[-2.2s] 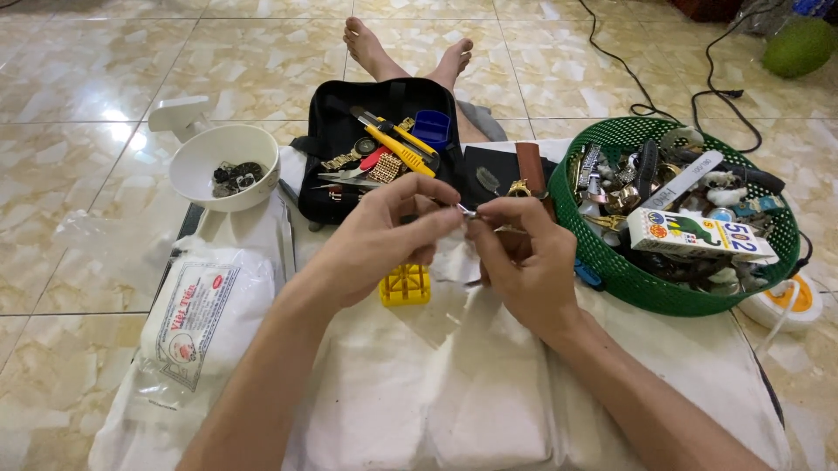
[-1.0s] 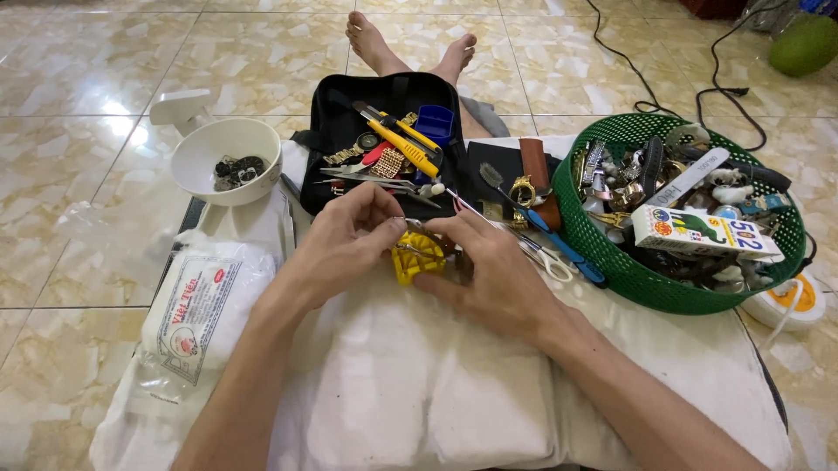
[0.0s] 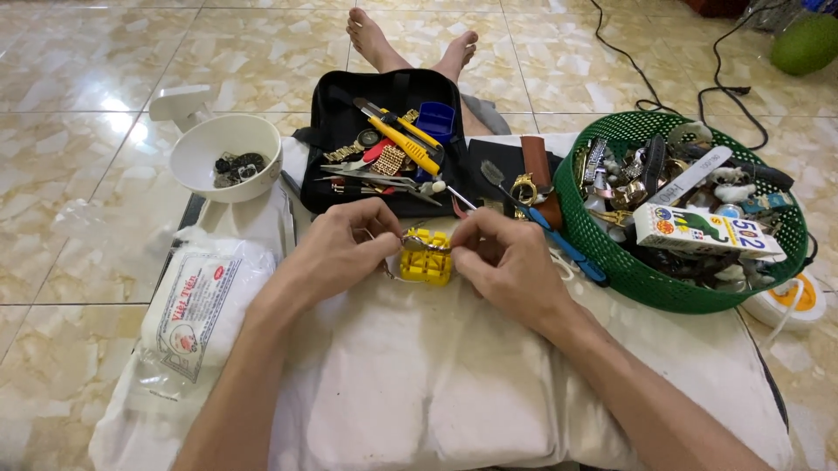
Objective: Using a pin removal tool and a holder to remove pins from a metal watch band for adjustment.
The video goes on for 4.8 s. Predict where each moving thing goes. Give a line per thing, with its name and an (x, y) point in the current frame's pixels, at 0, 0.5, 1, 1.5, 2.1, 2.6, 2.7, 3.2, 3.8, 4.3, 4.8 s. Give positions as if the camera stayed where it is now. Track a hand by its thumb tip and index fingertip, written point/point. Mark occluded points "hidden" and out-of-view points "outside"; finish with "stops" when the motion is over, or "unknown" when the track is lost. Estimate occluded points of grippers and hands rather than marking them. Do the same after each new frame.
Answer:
silver metal watch band: (419, 245) (419, 260) (418, 260) (419, 254) (418, 254) (419, 255) (422, 250) (421, 268) (424, 284) (431, 282) (429, 279)
left hand: (393, 246)/(399, 245) (393, 251)/(395, 251) (389, 249)/(398, 244) (400, 244)/(406, 238) (410, 255)/(414, 250) (408, 259)/(414, 245) (412, 258)/(416, 246) (419, 283)/(415, 270) (427, 260)/(422, 237) (422, 241)/(421, 238) (407, 289)/(415, 234)
right hand: (460, 257)/(451, 250) (455, 257)/(444, 253) (453, 258)/(444, 254) (464, 249)/(450, 247) (444, 255)/(436, 248) (445, 244)/(441, 241) (451, 233)/(445, 232) (443, 234)/(436, 229) (441, 239)/(428, 233) (440, 237)/(429, 231) (438, 251)/(421, 240)

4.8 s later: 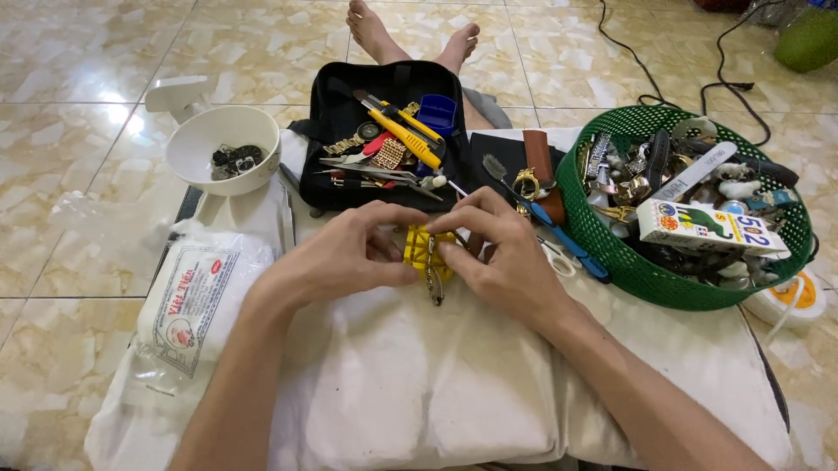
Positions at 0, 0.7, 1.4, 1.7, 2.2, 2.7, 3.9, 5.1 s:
silver metal watch band: (433, 272) (427, 275) (426, 275) (414, 264) (438, 230) stops
left hand: (410, 282)/(419, 226) (427, 250)/(424, 228) (436, 263)/(429, 224) (421, 266)/(419, 240) (429, 246)/(429, 228) (436, 238)/(432, 224) (436, 239)/(437, 231) (415, 230)/(423, 215)
right hand: (443, 245)/(426, 233) (443, 246)/(425, 237) (459, 231)/(446, 223) (459, 241)/(445, 234) (464, 233)/(451, 225) (465, 236)/(453, 229) (464, 243)/(451, 229) (465, 254)/(457, 227)

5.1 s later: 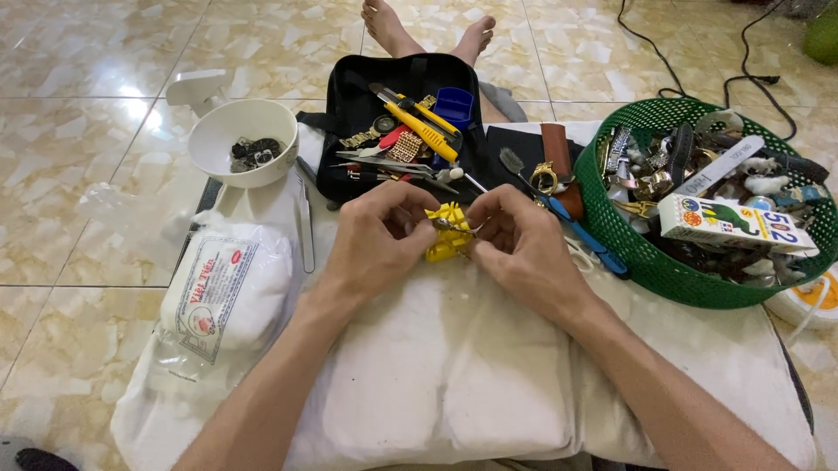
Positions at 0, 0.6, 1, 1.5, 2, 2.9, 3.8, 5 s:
silver metal watch band: (452, 229) (445, 249) (447, 250) (447, 247) (447, 239) (444, 254) (444, 256) (440, 262)
left hand: (427, 224)/(435, 209) (426, 231)/(436, 220) (423, 238)/(429, 221) (414, 238)/(421, 229) (410, 229)/(403, 233) (412, 235)/(412, 218) (449, 255)/(438, 226) (447, 257)/(431, 219)
right hand: (477, 249)/(469, 221) (478, 224)/(471, 213) (472, 222)/(466, 213) (479, 232)/(464, 209) (471, 220)/(473, 199) (472, 226)/(463, 213) (480, 239)/(459, 219) (491, 213)/(491, 198)

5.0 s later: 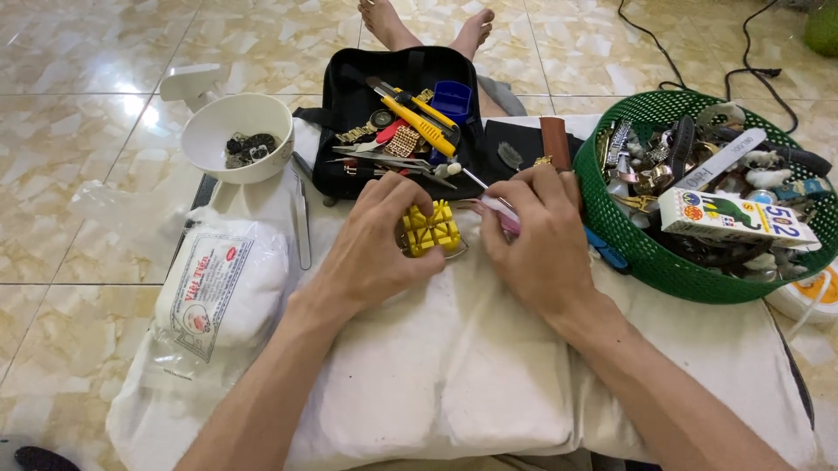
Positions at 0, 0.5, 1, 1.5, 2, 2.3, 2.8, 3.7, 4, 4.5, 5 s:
silver metal watch band: (448, 254) (448, 254) (448, 254) (448, 254) (448, 254) (448, 254) (448, 254) (448, 254) (448, 254) (406, 268) (424, 271)
small hammer with white-tipped head: (477, 181) (479, 190) (499, 162) (480, 177) (473, 182) (468, 187) (467, 192) (455, 200) (456, 212) (460, 230) (465, 217)
left hand: (444, 253)/(428, 215) (380, 181)/(397, 161) (406, 179)/(412, 172) (407, 194)/(418, 188) (400, 193)/(417, 198) (394, 200)/(422, 207) (386, 203)/(421, 206) (383, 214)/(405, 225) (373, 233)/(398, 240) (378, 241)/(385, 241) (371, 236)/(385, 230)
right hand: (489, 208)/(489, 193) (483, 204)/(491, 192) (508, 180)/(503, 179) (485, 193)/(483, 190) (487, 197)/(480, 194) (486, 201)/(475, 200) (484, 205)/(472, 206) (472, 208)/(462, 209) (449, 223)/(447, 212) (435, 281)/(426, 215) (453, 267)/(446, 197)

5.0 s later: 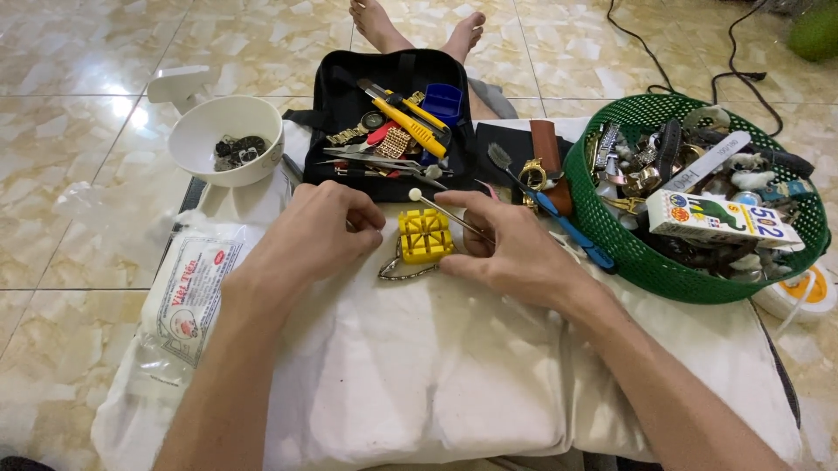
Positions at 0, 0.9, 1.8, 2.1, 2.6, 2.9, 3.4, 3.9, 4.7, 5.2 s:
small hammer with white-tipped head: (458, 221) (463, 216) (459, 211) (459, 212) (459, 207) (463, 201) (464, 202) (467, 200) (476, 191) (474, 194)
thin metal pin punch: hidden (409, 170) (415, 174) (418, 179) (422, 184) (431, 186) (439, 190) (439, 187) (423, 191) (428, 195)
left hand: (366, 239)/(379, 234) (393, 173)/(402, 163) (405, 173)/(414, 166) (414, 183)/(414, 166) (425, 189)/(412, 173) (441, 188)/(425, 172) (447, 190)/(428, 177) (451, 200)/(428, 175) (432, 193)/(437, 200) (435, 201)/(438, 199)
right hand: (447, 270)/(439, 201) (451, 257)/(442, 200) (453, 242)/(455, 225) (456, 239)/(459, 225) (460, 225)/(464, 219) (455, 218)/(450, 205) (455, 219)/(446, 211) (454, 217)/(448, 209) (484, 197)/(478, 188) (480, 202)/(473, 192)

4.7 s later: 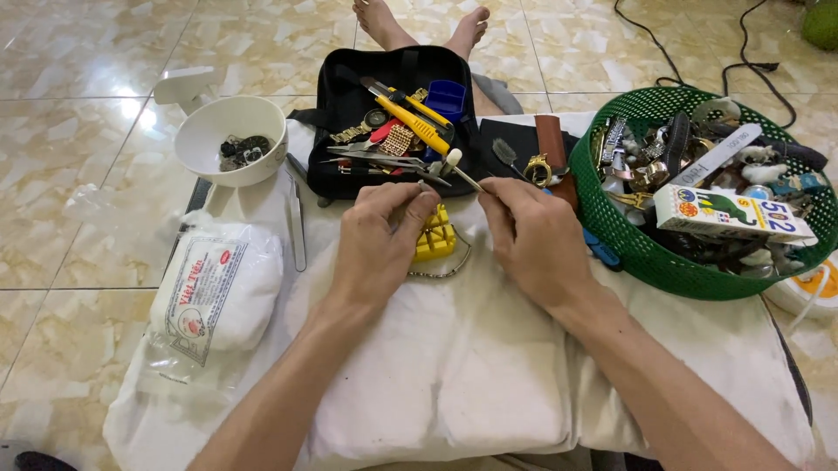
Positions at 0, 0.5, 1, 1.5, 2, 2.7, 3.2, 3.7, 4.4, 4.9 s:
thin metal pin punch: (424, 188) (429, 192) (430, 192) (431, 194) (431, 197) (436, 200) (437, 200) stops
left hand: (433, 190)/(438, 197) (436, 198)/(439, 196) (441, 202)/(439, 196) (440, 202)/(440, 194) (439, 205)/(440, 192) (439, 206)/(442, 194) stops
right hand: (486, 193)/(480, 184) (482, 198)/(475, 188) (484, 197)/(476, 188) (484, 197)/(477, 189) (482, 197)/(475, 190) (495, 193)/(481, 182) (502, 175)/(488, 166) (505, 174)/(493, 167) (513, 177)/(495, 173) (503, 181)/(494, 178)

